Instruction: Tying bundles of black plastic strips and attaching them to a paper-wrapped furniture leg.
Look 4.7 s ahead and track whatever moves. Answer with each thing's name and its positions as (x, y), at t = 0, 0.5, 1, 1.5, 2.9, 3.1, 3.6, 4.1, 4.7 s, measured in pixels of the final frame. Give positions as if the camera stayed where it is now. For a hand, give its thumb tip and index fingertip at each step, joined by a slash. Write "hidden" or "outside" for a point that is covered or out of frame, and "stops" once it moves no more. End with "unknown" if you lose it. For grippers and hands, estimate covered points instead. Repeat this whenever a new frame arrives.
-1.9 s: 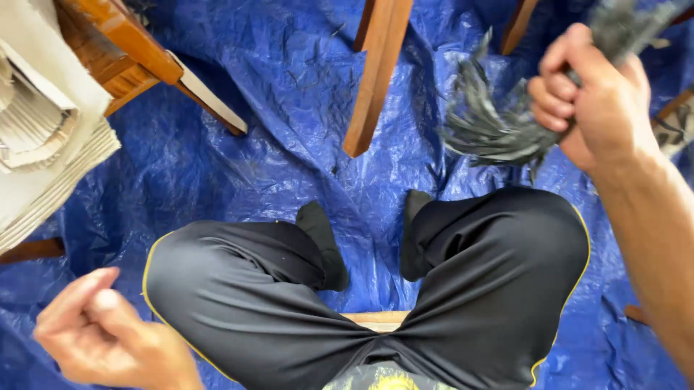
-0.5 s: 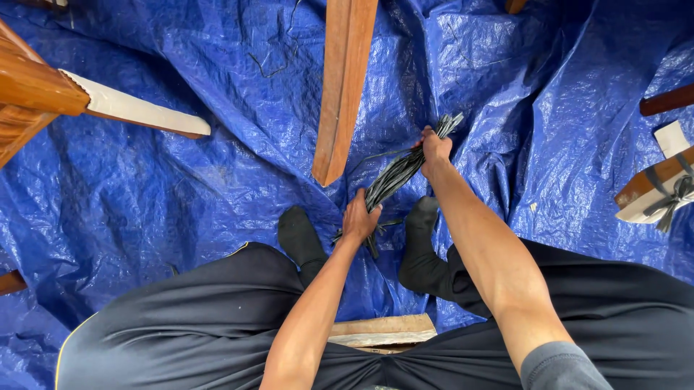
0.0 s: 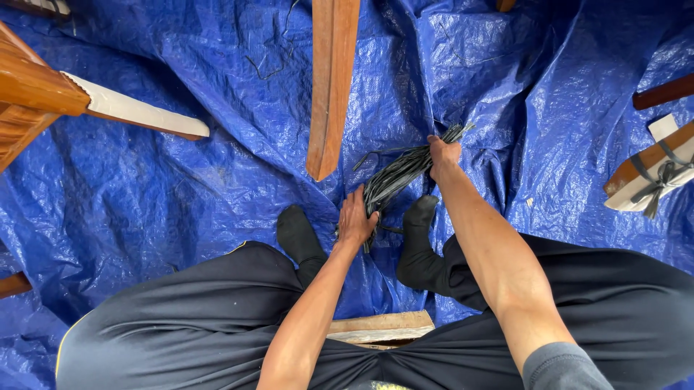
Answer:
bundle of black plastic strips: (401, 171) (404, 172) (396, 178) (378, 235) (379, 179) (382, 184) (381, 179) (386, 178) (398, 138)
single black plastic strip: hidden hidden hidden hidden hidden (420, 68) (441, 158) (468, 162) (409, 147)
left hand: (377, 214)/(359, 184) (379, 221)/(362, 184) (373, 215)/(344, 179) outside/(6, 297) (400, 178)/(380, 162) (393, 185)/(381, 172) (386, 182)/(372, 169) (387, 184)/(382, 173) (414, 134)/(406, 141)
right hand: (431, 134)/(435, 140) (434, 136)/(444, 141) (444, 120)/(471, 131) (399, 131)/(413, 138) (389, 123)/(392, 124) (415, 89)/(420, 94) (476, 127)/(476, 133) (464, 169)/(461, 174) (416, 152)/(418, 153)

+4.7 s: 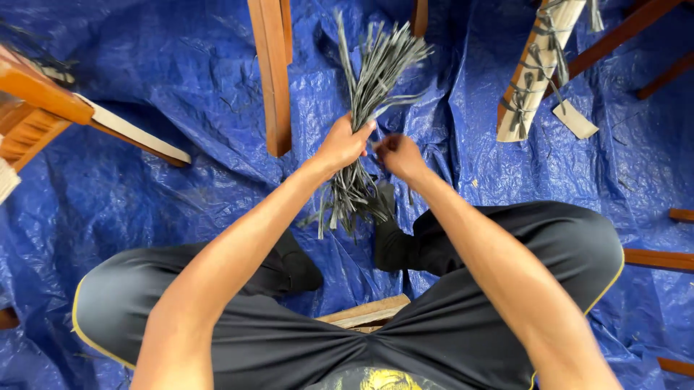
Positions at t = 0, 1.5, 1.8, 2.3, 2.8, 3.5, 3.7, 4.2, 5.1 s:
bundle of black plastic strips: (360, 121) (362, 90) (363, 90) (352, 90) (332, 91) (335, 94) (330, 96) (319, 93) (325, 95)
single black plastic strip: (375, 145) (305, 71) (331, 86) (338, 105) (331, 100) (335, 108) (333, 107) (344, 108) (328, 108)
left hand: (373, 123)/(369, 131) (342, 87)/(341, 61) (350, 90)/(323, 45) (356, 110)/(347, 103) (339, 100)/(331, 92) (346, 110)/(333, 104) (343, 109)/(330, 105) (328, 107)/(319, 97) (336, 118)/(327, 92)
right hand: (381, 147)/(383, 150) (360, 78)/(360, 86) (361, 80)/(356, 94) (358, 82)/(357, 94) (350, 114)/(342, 104) (352, 105)/(356, 103) (350, 105)/(354, 108) (347, 112)/(337, 99) (339, 99)/(342, 98)

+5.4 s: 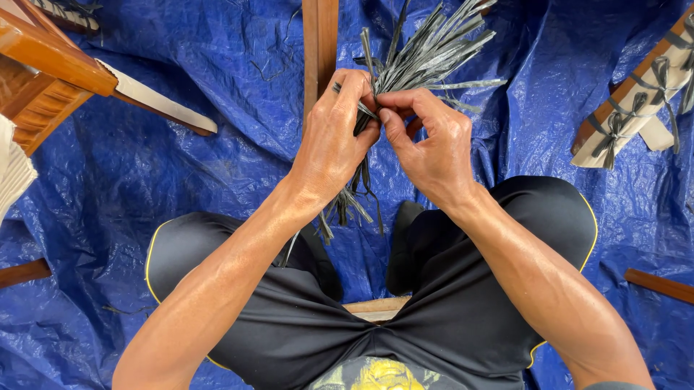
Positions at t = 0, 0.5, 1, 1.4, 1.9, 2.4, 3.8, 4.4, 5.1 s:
bundle of black plastic strips: (371, 104) (370, 106) (372, 100) (376, 98) (375, 96) (359, 94) (354, 69) (352, 72) (372, 100)
single black plastic strip: (369, 112) (368, 111) (375, 96) (390, 96) (400, 96) (387, 99) (379, 75) (370, 97) (384, 122)
left hand: (376, 123)/(368, 89) (367, 121)/(366, 85) (382, 113)/(370, 74) (382, 111)/(373, 80) (379, 105)/(368, 80) (373, 100)/(375, 89) (309, 38)/(315, 42) (310, 47)/(330, 55) (348, 66)/(355, 58)
right hand: (384, 110)/(384, 100) (372, 124)/(377, 95) (397, 100)/(392, 100) (402, 97)/(399, 107) (416, 86)/(410, 102) (394, 107)/(398, 103) (409, 92)/(432, 96) (395, 102)/(402, 83) (375, 122)/(384, 118)

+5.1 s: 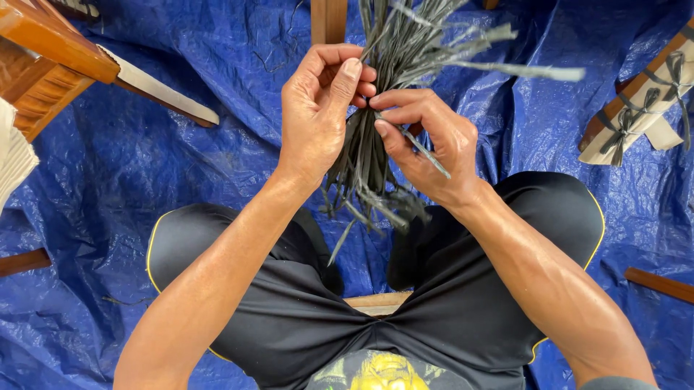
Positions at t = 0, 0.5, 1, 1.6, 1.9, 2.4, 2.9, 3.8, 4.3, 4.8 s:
bundle of black plastic strips: (377, 97) (394, 104) (385, 121) (374, 120) (390, 123) (393, 117) (395, 118) (388, 107) stops
single black plastic strip: (388, 119) (398, 88) (390, 93) (386, 91) (412, 97) (396, 109) (399, 115) (391, 105) (393, 101) (398, 105)
left hand: (354, 63)/(361, 54) (387, 87)/(389, 64) (410, 97)/(396, 45) (400, 86)/(402, 42) (412, 115)/(414, 69) (378, 89)/(361, 91) (390, 124)/(386, 103) (385, 113)/(376, 106) (386, 115)/(377, 108) (385, 104)/(401, 88)
right hand: (379, 119)/(389, 115) (406, 88)/(413, 82) (399, 104)/(401, 110) (387, 130)/(384, 130) (399, 112)/(398, 126) (414, 94)/(403, 108) (412, 100)/(403, 107) (392, 107)/(404, 102) (394, 104)/(409, 99) (399, 102)/(417, 103)

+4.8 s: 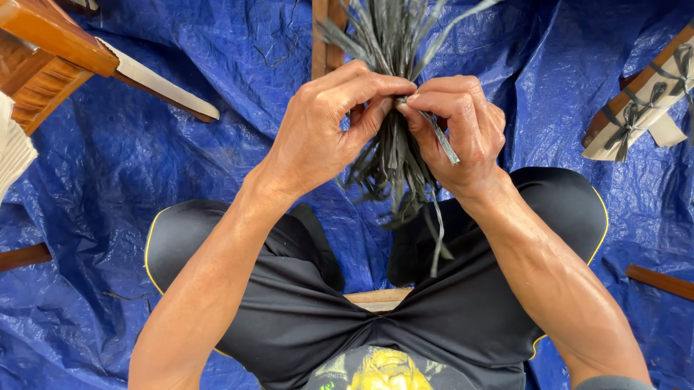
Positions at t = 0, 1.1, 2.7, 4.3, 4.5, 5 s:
bundle of black plastic strips: (395, 104) (379, 88) (463, 66) (454, 72) (421, 101) (375, 141)
single black plastic strip: (401, 101) (379, 85) hidden hidden hidden hidden
left hand: (387, 99)/(404, 83) (351, 76)/(346, 73) (372, 100)/(369, 95) outside/(454, 385) (424, 364)/(434, 354) outside
right hand: (402, 97)/(420, 98) (401, 95)/(416, 96) (444, 65)/(441, 64) (445, 76)/(442, 77) (430, 92)/(440, 82) (382, 98)/(377, 91)

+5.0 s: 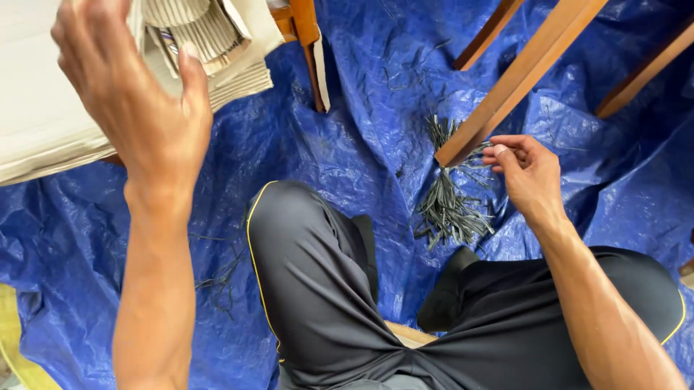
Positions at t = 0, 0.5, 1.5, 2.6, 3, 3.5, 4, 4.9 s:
bundle of black plastic strips: (447, 179) (447, 179) (447, 179) (447, 179) (447, 179) (447, 184) (462, 150) (536, 88)
long beige cardboard strip: hidden (104, 140) (503, 72) (515, 74) (516, 76) (506, 73) (506, 56) (501, 64)
left hand: (170, 69)/(141, 14) (98, 112)/(106, 93) (476, 88)/(469, 68) (545, 67)/(527, 41) (553, 64)/(529, 37) (544, 58)/(523, 34) (532, 60)/(513, 30) (525, 91)/(511, 50)
right hand: (497, 148)/(492, 141) (539, 122)/(525, 123) (516, 79)/(510, 88) (530, 84)/(529, 90) (493, 116)/(506, 99) (447, 152)/(463, 149) (450, 143)/(461, 146) (522, 92)/(518, 108)

